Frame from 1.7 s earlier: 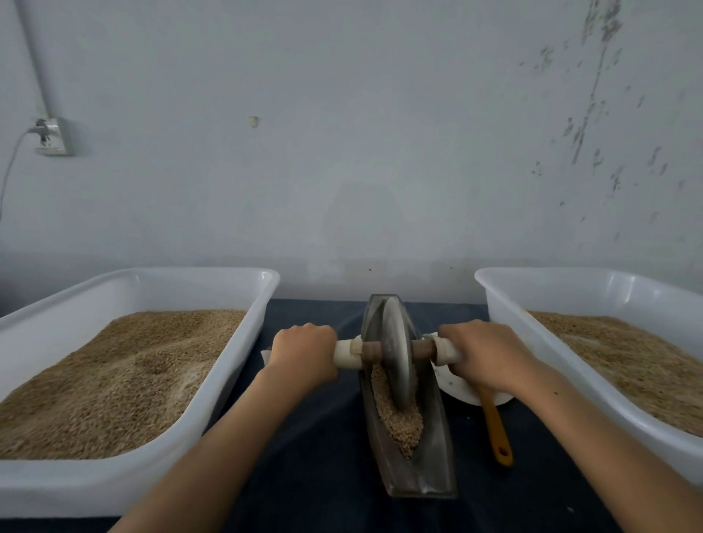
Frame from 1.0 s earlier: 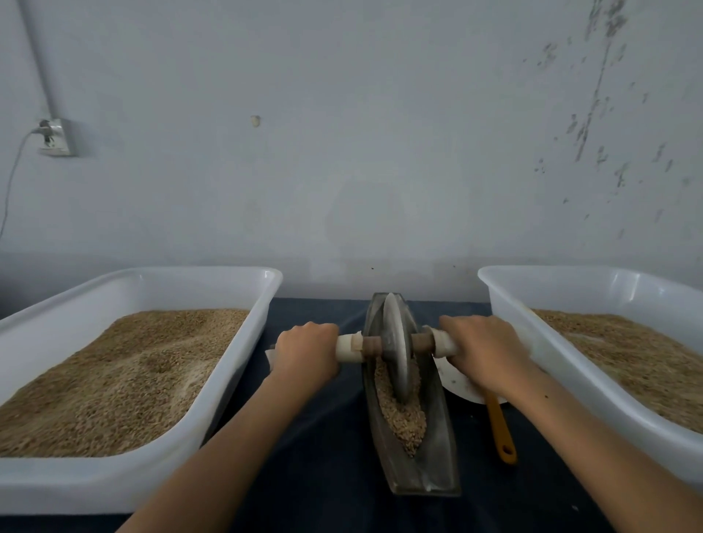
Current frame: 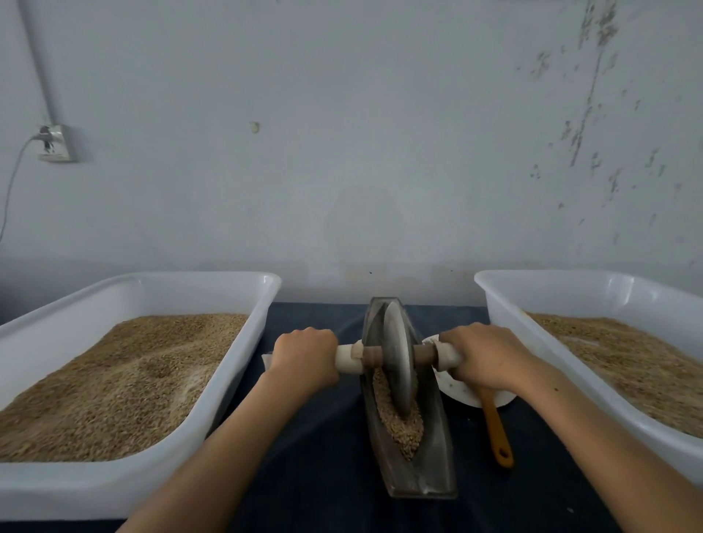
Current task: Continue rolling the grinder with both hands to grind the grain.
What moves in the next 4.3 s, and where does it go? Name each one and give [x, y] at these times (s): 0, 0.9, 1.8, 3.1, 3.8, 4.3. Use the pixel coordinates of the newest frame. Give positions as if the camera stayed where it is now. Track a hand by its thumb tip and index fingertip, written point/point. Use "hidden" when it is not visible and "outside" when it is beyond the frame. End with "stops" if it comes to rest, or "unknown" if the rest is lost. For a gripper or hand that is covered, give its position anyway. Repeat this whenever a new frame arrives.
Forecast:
left hand: [335, 366]/[329, 347] [333, 378]/[328, 354] [333, 379]/[329, 355] [333, 373]/[331, 354] [336, 351]/[334, 336] [334, 357]/[334, 342]
right hand: [447, 363]/[442, 359] [451, 377]/[447, 371] [454, 377]/[449, 371] [441, 348]/[448, 351] [439, 350]/[443, 351] [448, 366]/[444, 362]

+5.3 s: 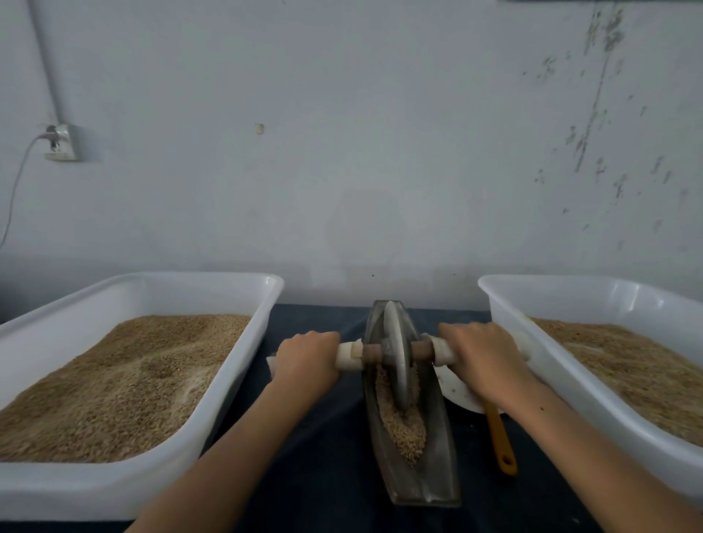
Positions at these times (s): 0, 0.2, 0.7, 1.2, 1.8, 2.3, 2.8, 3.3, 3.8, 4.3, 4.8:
metal grinding wheel with handles: [397, 353] [405, 358] [404, 354] [403, 364] [401, 360] [400, 355] [407, 364] [395, 354] [399, 360] [402, 363] [400, 353]
left hand: [335, 360]/[334, 352] [337, 361]/[336, 346] [338, 355]/[337, 341] [335, 382]/[333, 359] [336, 372]/[334, 353] [336, 361]/[333, 347] [334, 373]/[331, 352] [334, 367]/[333, 353] [334, 370]/[331, 355] [332, 379]/[331, 355] [338, 353]/[337, 342]
right hand: [443, 344]/[445, 349] [446, 363]/[446, 361] [444, 356]/[449, 359] [456, 374]/[453, 368] [443, 363]/[445, 360] [444, 349]/[446, 353] [453, 388]/[450, 378] [443, 351]/[448, 352] [446, 366]/[448, 362] [453, 381]/[454, 373] [443, 354]/[449, 355]

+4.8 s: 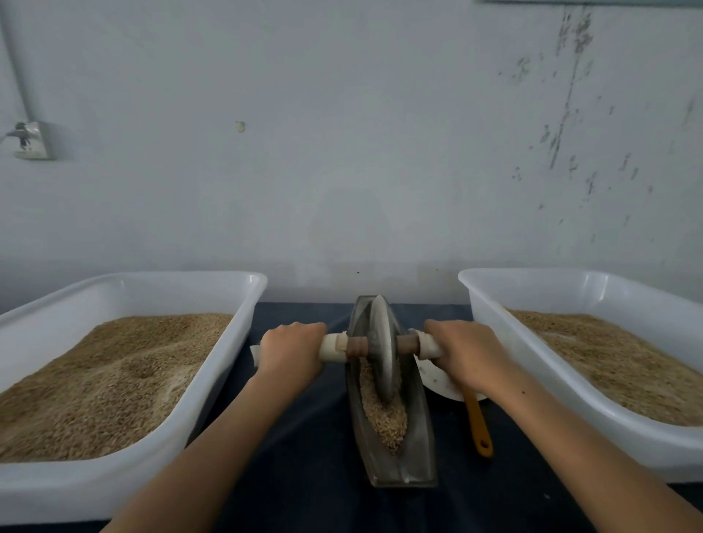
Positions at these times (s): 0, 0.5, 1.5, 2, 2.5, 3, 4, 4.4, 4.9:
left hand: [322, 348]/[321, 337] [315, 374]/[317, 353] [320, 350]/[319, 338] [318, 376]/[316, 352] [323, 350]/[321, 339] [318, 368]/[318, 349] [326, 353]/[322, 338] [320, 376]/[319, 352] [327, 350]/[325, 337]
right hand: [424, 346]/[430, 346] [434, 362]/[430, 358] [422, 345]/[427, 342] [434, 367]/[434, 361] [418, 343]/[425, 340] [426, 350]/[425, 347] [420, 342]/[423, 339] [430, 366]/[433, 359] [420, 346]/[425, 345]

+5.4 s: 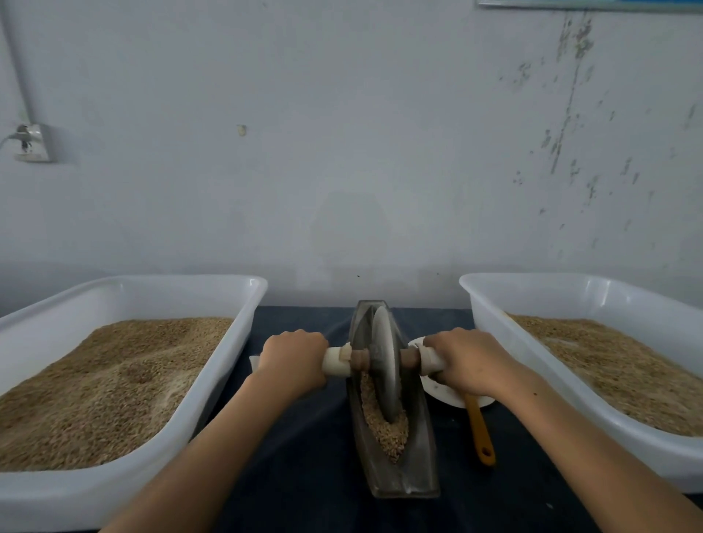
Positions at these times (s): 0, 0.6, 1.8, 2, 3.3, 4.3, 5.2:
left hand: [322, 369]/[319, 352] [320, 386]/[318, 360] [322, 359]/[319, 348] [320, 374]/[315, 354] [322, 356]/[321, 346] [319, 372]/[317, 353] [319, 380]/[317, 358]
right hand: [428, 367]/[427, 361] [430, 375]/[431, 368] [421, 351]/[427, 348] [427, 371]/[430, 364] [422, 351]/[428, 352] [428, 362]/[427, 359] [434, 375]/[431, 368]

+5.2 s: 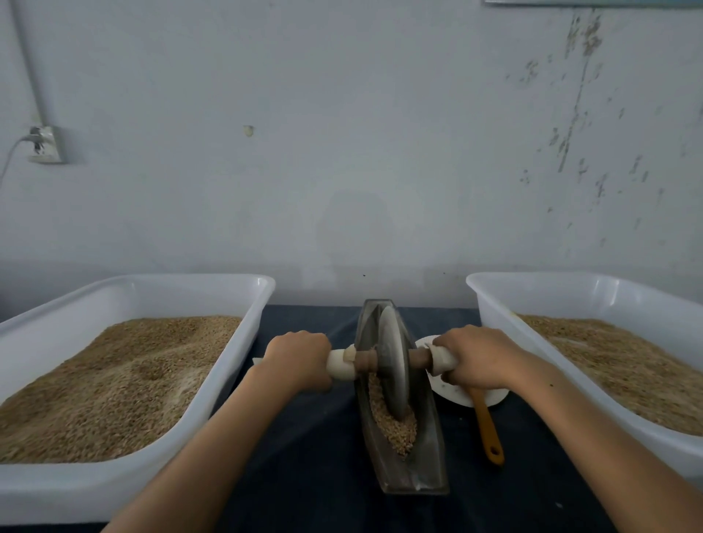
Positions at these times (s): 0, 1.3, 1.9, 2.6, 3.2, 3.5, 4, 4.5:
left hand: [327, 378]/[324, 356] [328, 357]/[326, 345] [328, 367]/[325, 348] [325, 384]/[323, 358] [327, 370]/[325, 351] [326, 370]/[324, 352] [324, 384]/[322, 361] [328, 350]/[327, 338]
right hand: [441, 373]/[438, 367] [432, 347]/[441, 352] [440, 379]/[440, 372] [443, 378]/[441, 371] [440, 383]/[437, 371] [438, 367]/[437, 362] [440, 369]/[433, 361] [433, 353]/[434, 353]

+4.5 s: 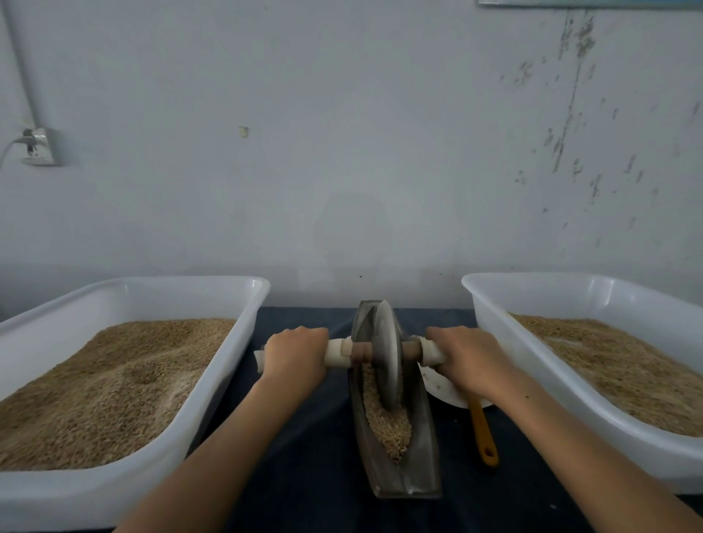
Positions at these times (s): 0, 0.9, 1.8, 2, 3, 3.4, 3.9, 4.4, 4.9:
metal grinding wheel with handles: [388, 352] [385, 354] [389, 354] [389, 366] [389, 363] [386, 355] [390, 357] [388, 363] [385, 351]
left hand: [322, 352]/[322, 340] [320, 361]/[319, 348] [321, 356]/[318, 343] [319, 390]/[314, 363] [320, 385]/[314, 359] [321, 367]/[317, 351] [319, 368]/[316, 350] [318, 388]/[313, 365] [319, 358]/[317, 348]
right hand: [428, 354]/[429, 354] [427, 351]/[428, 352] [429, 362]/[431, 361] [439, 384]/[435, 373] [437, 378]/[434, 368] [429, 358]/[432, 358] [431, 367]/[433, 362] [436, 376]/[432, 367] [426, 348]/[430, 348]

